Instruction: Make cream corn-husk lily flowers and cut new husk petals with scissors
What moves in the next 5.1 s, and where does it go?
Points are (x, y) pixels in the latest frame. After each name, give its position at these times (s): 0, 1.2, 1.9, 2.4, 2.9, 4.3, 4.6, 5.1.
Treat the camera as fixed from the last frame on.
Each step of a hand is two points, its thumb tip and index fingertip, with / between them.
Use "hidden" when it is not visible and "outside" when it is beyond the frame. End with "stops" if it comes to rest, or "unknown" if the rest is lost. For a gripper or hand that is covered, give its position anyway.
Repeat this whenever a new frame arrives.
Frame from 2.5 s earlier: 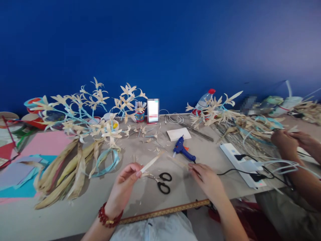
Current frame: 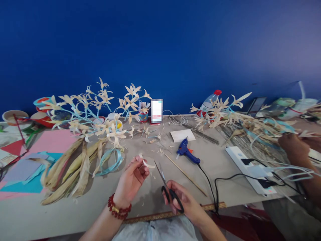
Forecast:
black-handled scissors: (167, 187) (161, 187) (159, 186) (159, 186) (167, 173) (157, 183) stops
cream corn-husk petal: (147, 163) (145, 163) (145, 162) (145, 162) (147, 165) (153, 167) stops
left hand: (142, 160)/(141, 160) (149, 168)/(149, 168) (150, 167)/(150, 171) stops
right hand: (170, 200)/(169, 193) (162, 198)/(166, 194) (160, 200)/(164, 194) (159, 200)/(164, 194) (159, 190)/(161, 179) (158, 196)/(157, 188) (156, 196)/(157, 190) (157, 196)/(158, 191)

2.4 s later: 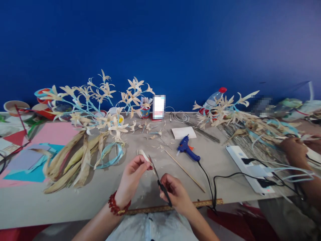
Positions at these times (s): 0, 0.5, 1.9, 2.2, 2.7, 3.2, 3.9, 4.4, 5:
black-handled scissors: (159, 181) (168, 168) (156, 177) (156, 177) (156, 178) (163, 172) (174, 163) (168, 167) (170, 164)
cream corn-husk petal: (145, 157) (148, 160) (153, 162) (153, 162) (152, 163) (150, 167) (159, 173) (160, 175) (155, 161)
left hand: (150, 162)/(150, 165) (152, 165)/(152, 168) (153, 163)/(151, 164) (152, 163)/(151, 165) (152, 163)/(151, 166) (148, 164)/(148, 167) (157, 172)/(157, 174) (159, 172)/(164, 167) (153, 167)/(154, 170)
right hand: (158, 194)/(163, 189) (159, 185)/(161, 174) (157, 190)/(156, 183) (156, 190)/(156, 184) (157, 191)/(158, 186) (160, 185)/(164, 179) (162, 177)/(168, 165) (158, 181)/(164, 168) (157, 173)/(164, 166)

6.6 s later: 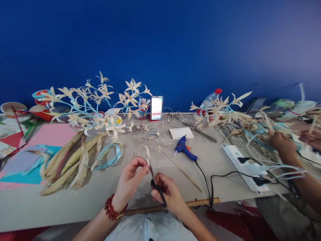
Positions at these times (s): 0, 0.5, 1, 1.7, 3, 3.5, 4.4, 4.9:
black-handled scissors: (153, 181) (154, 182) (154, 182) (163, 166) (156, 181) (156, 182) (158, 182) (162, 163)
cream corn-husk petal: (147, 153) (146, 152) (145, 154) (151, 175) (147, 165) (147, 166) (147, 170) (153, 172)
left hand: (149, 165)/(147, 168) (148, 167)/(146, 169) (148, 167)/(146, 171) (149, 173)/(148, 177) (148, 168)/(146, 171) (148, 170)/(145, 172) (147, 170)/(144, 173) (151, 174)/(152, 177)
right hand: (153, 193)/(158, 189) (152, 193)/(159, 190) (154, 194)/(159, 192) (150, 178)/(156, 168) (156, 198)/(160, 187) (154, 198)/(161, 188) (153, 195)/(164, 188) (150, 176)/(158, 165)

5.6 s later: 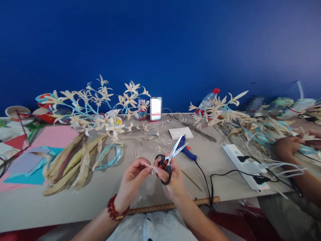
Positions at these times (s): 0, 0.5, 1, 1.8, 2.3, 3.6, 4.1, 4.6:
black-handled scissors: (169, 160) (158, 173) (155, 179) (156, 180) (157, 181) (155, 180) (154, 177) (153, 177)
cream corn-husk petal: (151, 167) (144, 162) (144, 162) (144, 163) (146, 163) (143, 160) stops
left hand: (150, 167)/(150, 168) (146, 163)/(145, 167) (147, 165)/(146, 167) (147, 166)/(145, 168) (148, 168)/(145, 170) (146, 162)/(145, 165) stops
right hand: (155, 168)/(162, 160) (153, 182)/(157, 177) (154, 194)/(159, 185) (155, 193)/(161, 186) (154, 195)/(162, 187) (156, 192)/(157, 186) (154, 190)/(155, 185) (152, 189)/(156, 185)

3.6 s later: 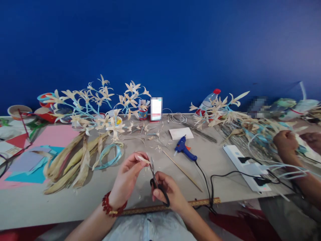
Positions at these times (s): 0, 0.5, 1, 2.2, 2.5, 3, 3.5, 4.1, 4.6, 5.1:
black-handled scissors: (154, 180) (154, 177) (153, 177) (154, 182) (155, 183) (156, 183) (158, 172) (159, 174) (157, 178) (157, 178)
cream corn-husk petal: (143, 159) (144, 160) (142, 161) (143, 172) (143, 174) (144, 174) (144, 168) (149, 168) (148, 166) (147, 165)
left hand: (146, 162)/(145, 165) (146, 161)/(144, 163) (145, 162)/(144, 163) (144, 171)/(141, 178) (145, 173)/(141, 180) (146, 172)/(143, 179) (145, 167)/(143, 171) (148, 167)/(148, 167) (145, 164)/(145, 163) (142, 162)/(146, 166)
right hand: (156, 192)/(157, 186) (153, 190)/(155, 185) (151, 189)/(156, 185) (154, 195)/(159, 187) (156, 196)/(159, 189) (155, 197)/(161, 189) (158, 179)/(165, 175) (162, 180)/(165, 170) (158, 174)/(158, 166) (151, 163)/(149, 166)

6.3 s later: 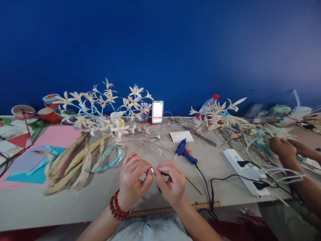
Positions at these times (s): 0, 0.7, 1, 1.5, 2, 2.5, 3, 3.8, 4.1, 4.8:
right hand: (158, 171)/(157, 173) (166, 169)/(166, 171) (162, 170)/(161, 172) (160, 169)/(159, 168) (166, 165)/(164, 167) (162, 165)/(161, 168) (162, 164)/(160, 167) (159, 170)/(157, 164) (164, 164)/(163, 166) (170, 163)/(168, 163)

